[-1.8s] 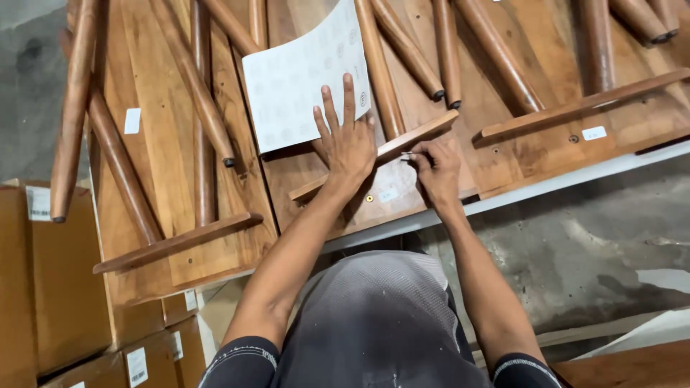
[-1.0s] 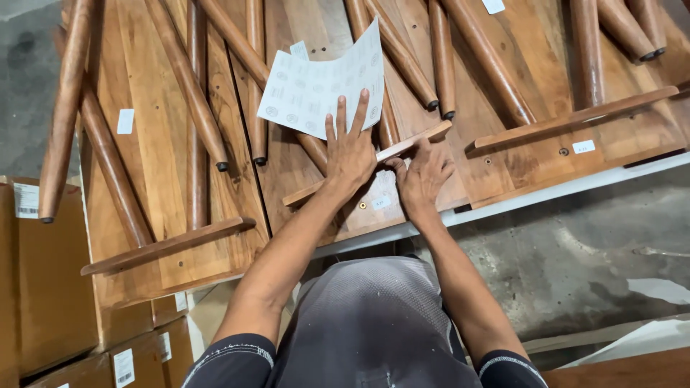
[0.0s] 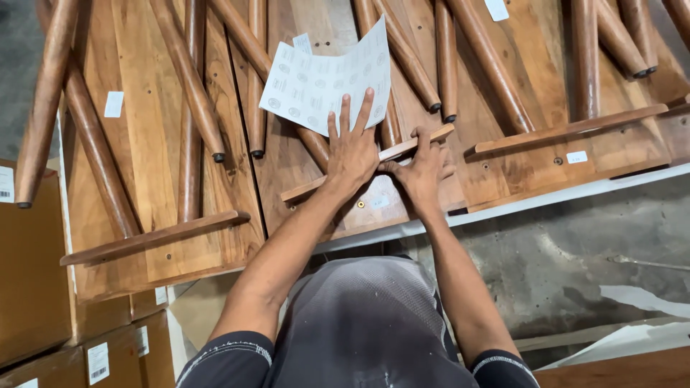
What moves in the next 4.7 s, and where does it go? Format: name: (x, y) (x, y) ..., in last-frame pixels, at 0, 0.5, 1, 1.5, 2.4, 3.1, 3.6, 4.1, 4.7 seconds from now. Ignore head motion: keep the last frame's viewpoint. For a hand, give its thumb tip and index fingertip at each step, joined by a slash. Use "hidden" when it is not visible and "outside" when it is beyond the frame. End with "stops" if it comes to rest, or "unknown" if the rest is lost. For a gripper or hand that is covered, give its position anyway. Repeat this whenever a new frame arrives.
white label sheet: (327, 84) (327, 82) (327, 82) (329, 84) (303, 112) (106, 273) (111, 286) (121, 278) outside
small white sticker: hidden hidden hidden hidden hidden hidden (127, 266) (165, 251) (165, 260)
left hand: (369, 137)/(376, 101) (363, 136)/(374, 100) (365, 138)/(376, 100) (367, 138)/(375, 106) (298, 155)/(287, 130) (72, 326)/(52, 284) (65, 320)/(64, 294) (56, 298)/(64, 274) outside
right hand: (378, 165)/(417, 129) (409, 156)/(412, 129) (386, 165)/(417, 129) (406, 154)/(414, 130) (438, 166)/(463, 143) (182, 256)/(165, 228) (181, 255)/(161, 225) (205, 249)/(201, 232) (168, 261)/(175, 249)

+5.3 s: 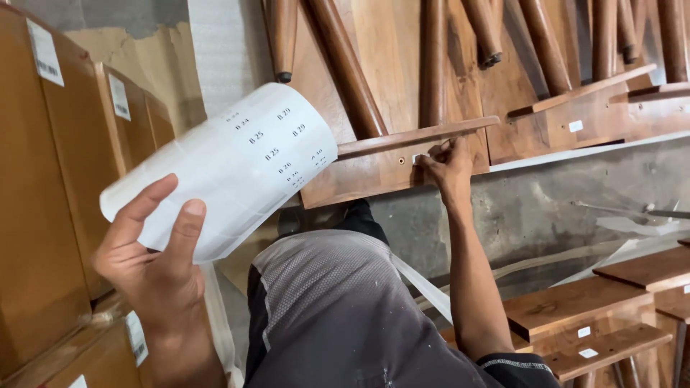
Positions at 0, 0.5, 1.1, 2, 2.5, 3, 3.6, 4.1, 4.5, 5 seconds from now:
white label sheet: (224, 175) (228, 188) (273, 215) (317, 230) (311, 233) (298, 224) (296, 225) (297, 223) (295, 226) (289, 231)
small white sticker: hidden hidden hidden (383, 227) (388, 224) (433, 155) (426, 138) hidden hidden hidden
left hand: (198, 204)/(177, 186) (199, 220)/(177, 203) (233, 234)/(217, 209) (274, 226)/(271, 200) (285, 230)/(281, 203) (276, 225)/(269, 200) (278, 230)/(269, 207) (279, 228)/(271, 206) (277, 233)/(269, 210) (272, 239)/(265, 216)
right hand: (423, 155)/(445, 148) (430, 181)/(429, 156) (427, 177)/(422, 151) (398, 222)/(394, 190) (395, 227)/(393, 206) (437, 159)/(442, 154) (434, 138)/(440, 135) (432, 136)/(439, 134) (429, 133)/(480, 109) (436, 134)/(445, 117)

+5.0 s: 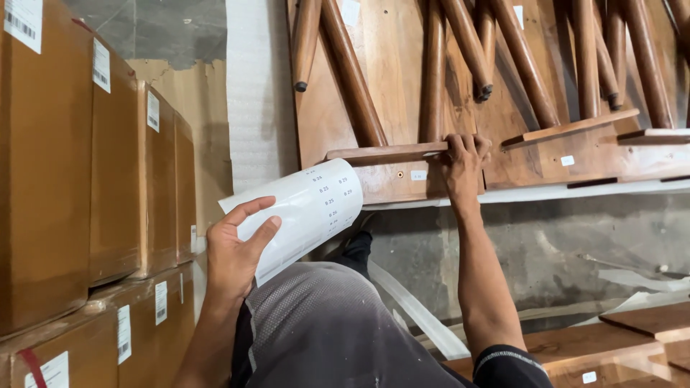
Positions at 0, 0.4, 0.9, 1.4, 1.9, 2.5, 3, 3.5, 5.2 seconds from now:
white label sheet: (295, 216) (292, 216) (288, 216) (287, 213) (289, 209) (294, 206) (375, 199) (651, 165) outside
left hand: (279, 219)/(275, 200) (272, 223)/(269, 204) (269, 224)/(266, 204) (269, 220)/(265, 201) (270, 215)/(266, 196) (271, 211)/(268, 193) (338, 202)/(332, 182) (627, 155)/(615, 136) outside
right hand: (439, 156)/(447, 140) (428, 159)/(446, 142) (440, 157)/(448, 141) (442, 156)/(450, 140) (445, 158)/(448, 140) (433, 158)/(448, 140) (471, 169)/(491, 137) (661, 209)/(673, 199) outside

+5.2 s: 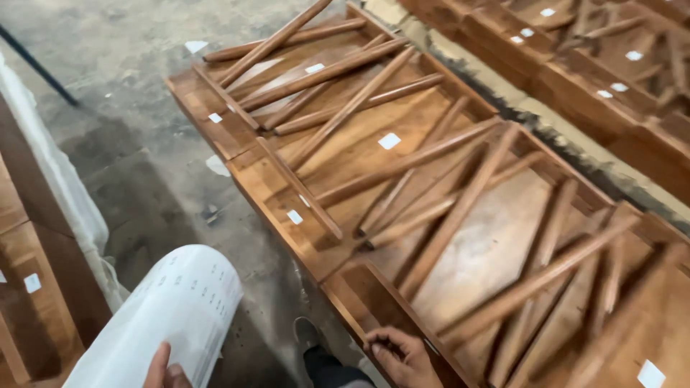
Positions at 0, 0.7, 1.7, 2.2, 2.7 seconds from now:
white label sheet: (167, 323) (58, 104) hidden hidden hidden
left hand: (157, 362)/(153, 348) (64, 126)/(58, 106) unknown
right hand: (375, 346)/(368, 340) (267, 167)/(266, 162) outside outside unknown

